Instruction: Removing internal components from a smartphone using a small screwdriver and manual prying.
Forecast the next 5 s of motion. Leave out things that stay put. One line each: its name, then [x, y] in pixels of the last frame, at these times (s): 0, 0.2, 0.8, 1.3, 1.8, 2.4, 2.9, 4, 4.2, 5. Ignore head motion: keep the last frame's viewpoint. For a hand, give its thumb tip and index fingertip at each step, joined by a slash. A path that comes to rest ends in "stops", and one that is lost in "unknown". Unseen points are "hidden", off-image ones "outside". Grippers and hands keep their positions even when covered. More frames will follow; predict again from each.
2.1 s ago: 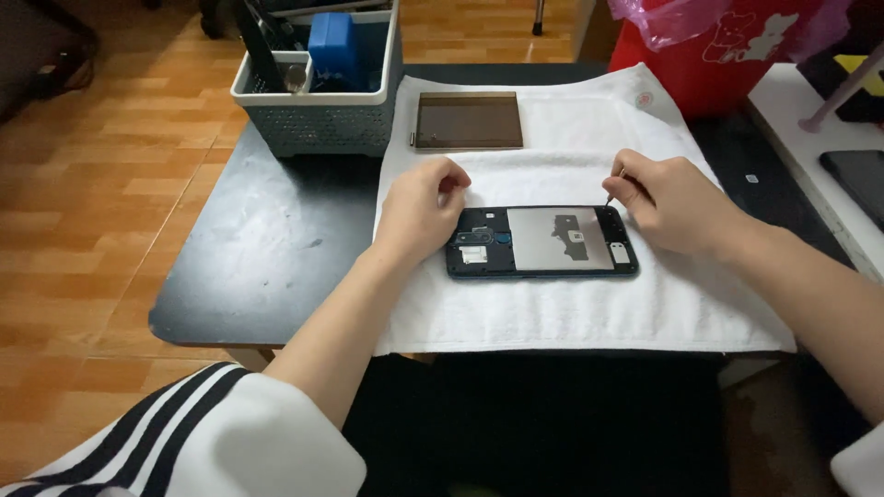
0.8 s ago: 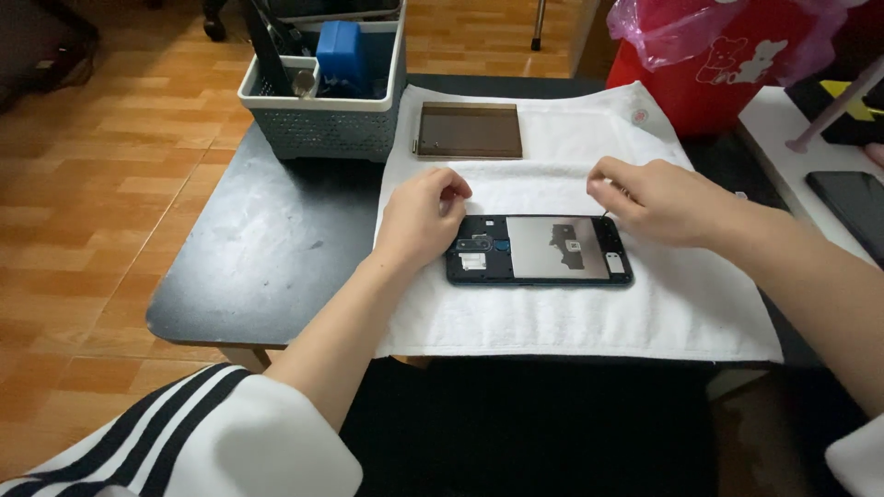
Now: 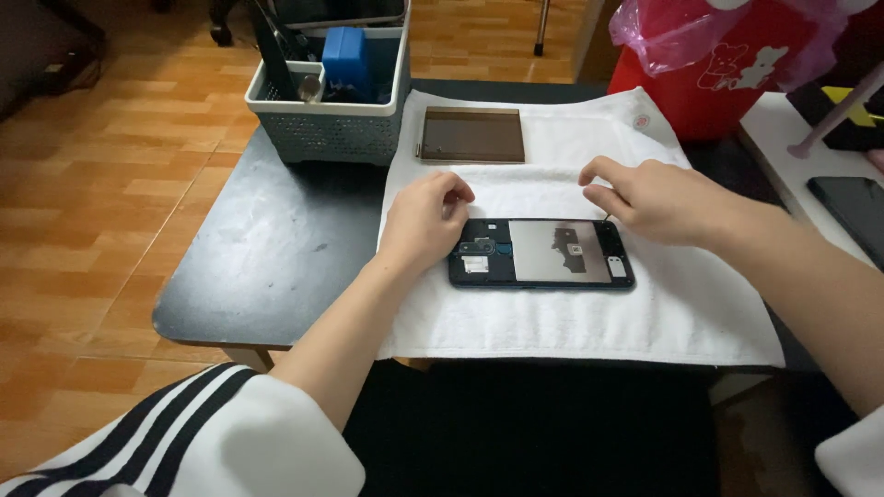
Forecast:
small silver screwdriver: [619, 202] [618, 202] [619, 204] [613, 200] [616, 204] [614, 206] [612, 203] [536, 130] [480, 112] [567, 146]
right hand: [589, 192]/[585, 187] [602, 200]/[583, 185] [596, 193]/[581, 191] [606, 203]/[572, 191] [609, 216]/[581, 207] [611, 217]/[583, 211] [604, 231]/[581, 209] [519, 155]/[501, 119] [464, 133]/[454, 100] [547, 144]/[533, 133]

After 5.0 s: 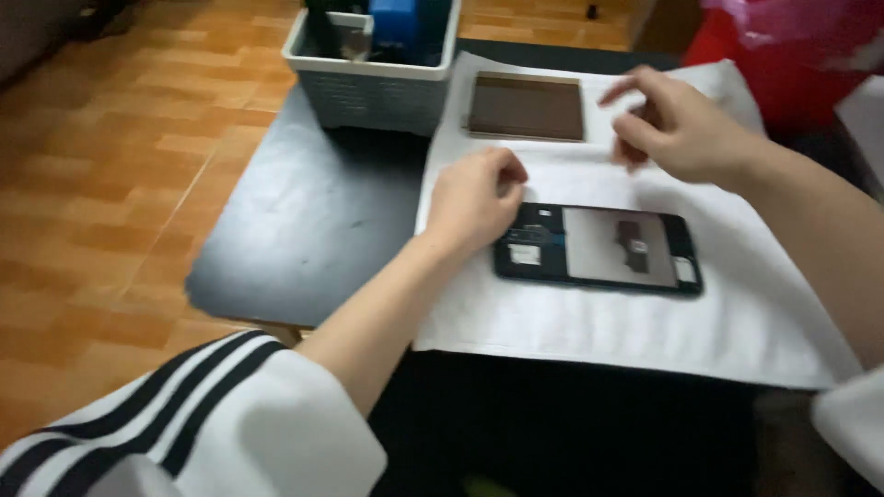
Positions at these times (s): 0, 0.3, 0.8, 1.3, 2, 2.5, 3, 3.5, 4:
small silver screwdriver: [641, 127] [740, 179] [718, 198] [704, 203] stops
left hand: [516, 187]/[524, 184] [610, 186]/[614, 186] [626, 191]/[623, 203] stops
right hand: [618, 124]/[602, 110] [700, 184]/[714, 197] [703, 181]/[685, 214] [683, 188]/[715, 230] [690, 211]/[693, 216] [683, 195]/[679, 213] [692, 209]/[684, 219] [698, 206]/[675, 193] [688, 206]/[669, 201]

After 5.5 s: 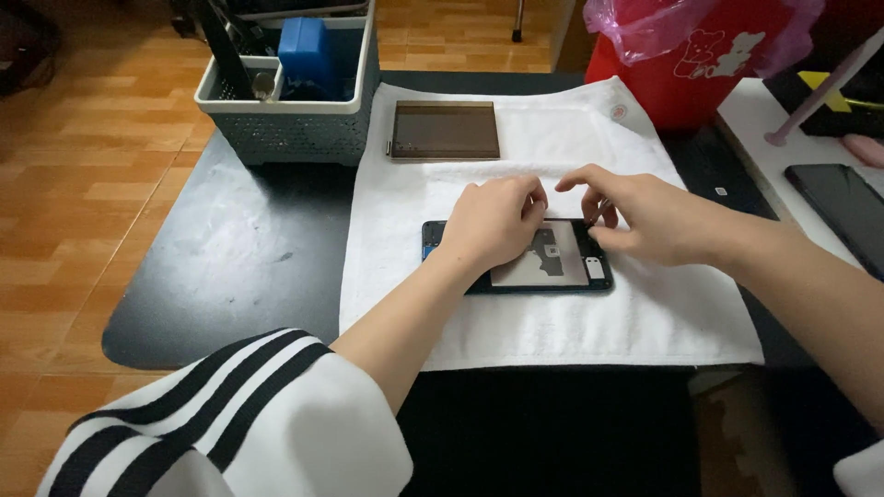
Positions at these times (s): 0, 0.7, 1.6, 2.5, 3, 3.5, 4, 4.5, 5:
small silver screwdriver: [602, 207] [602, 212] [609, 210] [602, 209] [605, 210] [604, 209] [602, 207] [602, 208] [638, 202]
left hand: [535, 203]/[538, 208] [536, 208]/[537, 208] [533, 202]/[537, 213] [531, 202]/[535, 213] [532, 203]/[537, 214] [531, 203]/[536, 213] [530, 203]/[535, 213] [534, 207]/[542, 210] [574, 226]/[581, 231]
right hand: [600, 233]/[562, 193] [594, 230]/[560, 192] [619, 203]/[600, 224] [608, 212]/[598, 227] [595, 209]/[578, 203] [589, 210]/[574, 200] [587, 213]/[572, 209] [595, 217]/[570, 209] [623, 210]/[612, 199]

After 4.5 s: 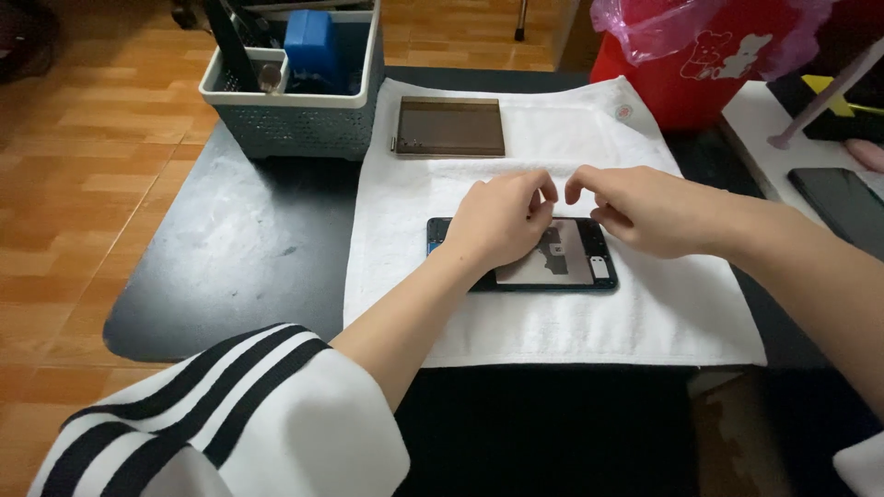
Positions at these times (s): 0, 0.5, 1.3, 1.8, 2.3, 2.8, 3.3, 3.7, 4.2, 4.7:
small silver screwdriver: [608, 207] [644, 201] [651, 229] [654, 229] [654, 230] [656, 230] [657, 229] [660, 216] [644, 221] [626, 212]
left hand: [539, 205]/[547, 208] [578, 225]/[585, 230] [580, 228]/[586, 222] [575, 224]/[579, 211] [591, 226]/[588, 221] [584, 218]/[585, 215] [568, 220]/[584, 210] [425, 144]/[427, 128] [410, 133]/[404, 138] [486, 199]/[491, 199]
right hand: [600, 216]/[575, 207] [628, 209]/[617, 198] [634, 225]/[629, 217] [637, 225]/[630, 217] [639, 227]/[631, 216] [639, 227]/[630, 218] [641, 227]/[632, 216] [646, 223]/[646, 213] [626, 207]/[632, 236] [605, 198]/[621, 234]

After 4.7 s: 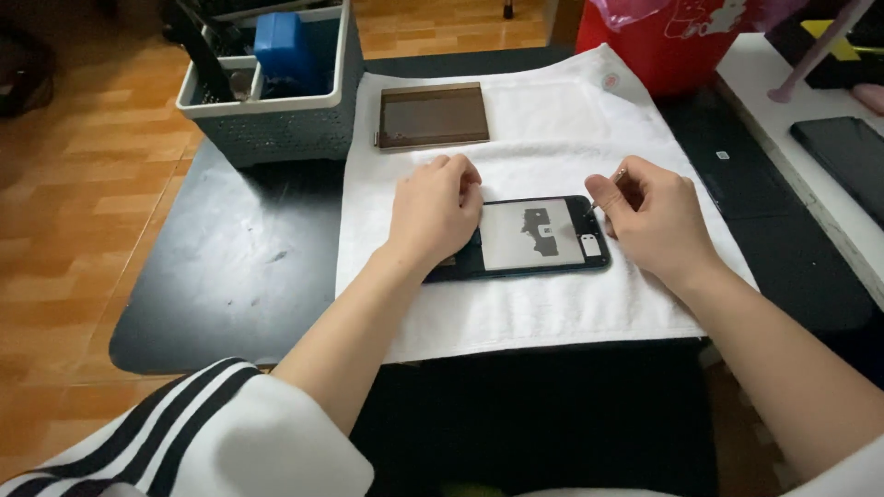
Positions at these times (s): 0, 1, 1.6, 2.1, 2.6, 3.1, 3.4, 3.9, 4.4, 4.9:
right hand: [584, 175]/[605, 210] [575, 182]/[602, 211] [589, 199]/[581, 217] [601, 192]/[591, 194] [570, 195]/[599, 218] [567, 196]/[590, 212] [571, 195]/[596, 216] [582, 206]/[561, 189] [573, 193]/[566, 196] [561, 191]/[573, 205]

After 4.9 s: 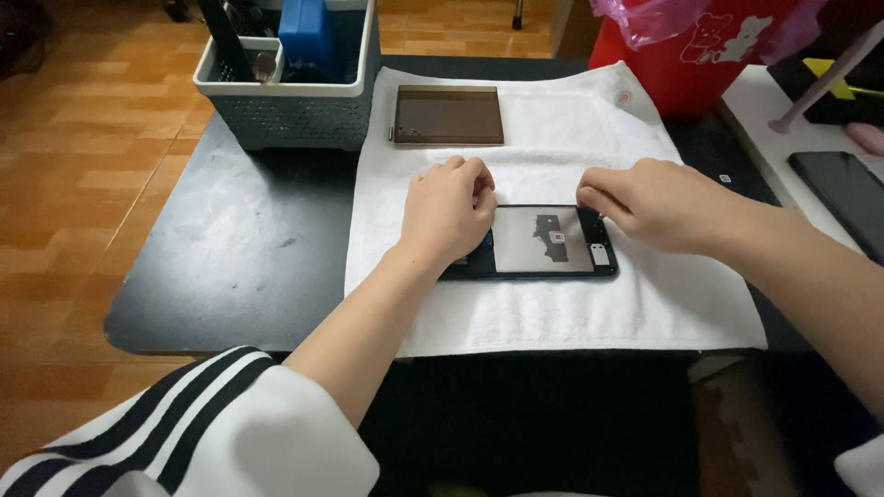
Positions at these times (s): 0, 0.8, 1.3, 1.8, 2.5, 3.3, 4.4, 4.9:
black smartphone with its back removed: [522, 243] [522, 243] [522, 243] [514, 243] [513, 189] [471, 215] [488, 203] [504, 201]
small silver screwdriver: [613, 203] [614, 203] [650, 193] [674, 222] [675, 227] [623, 219] [613, 213] [621, 221]
left hand: [483, 191]/[486, 196] [485, 191]/[488, 195] [573, 222]/[566, 208] [592, 262]/[557, 210] [565, 186]/[578, 192] [540, 187]/[539, 188] [559, 164]/[530, 188] [513, 135]/[527, 130]
right hand: [583, 199]/[591, 213] [597, 199]/[581, 190] [636, 194]/[626, 193] [675, 195]/[653, 228] [671, 206]/[650, 236] [598, 247]/[598, 246] [591, 234]/[599, 248] [597, 226]/[607, 242]

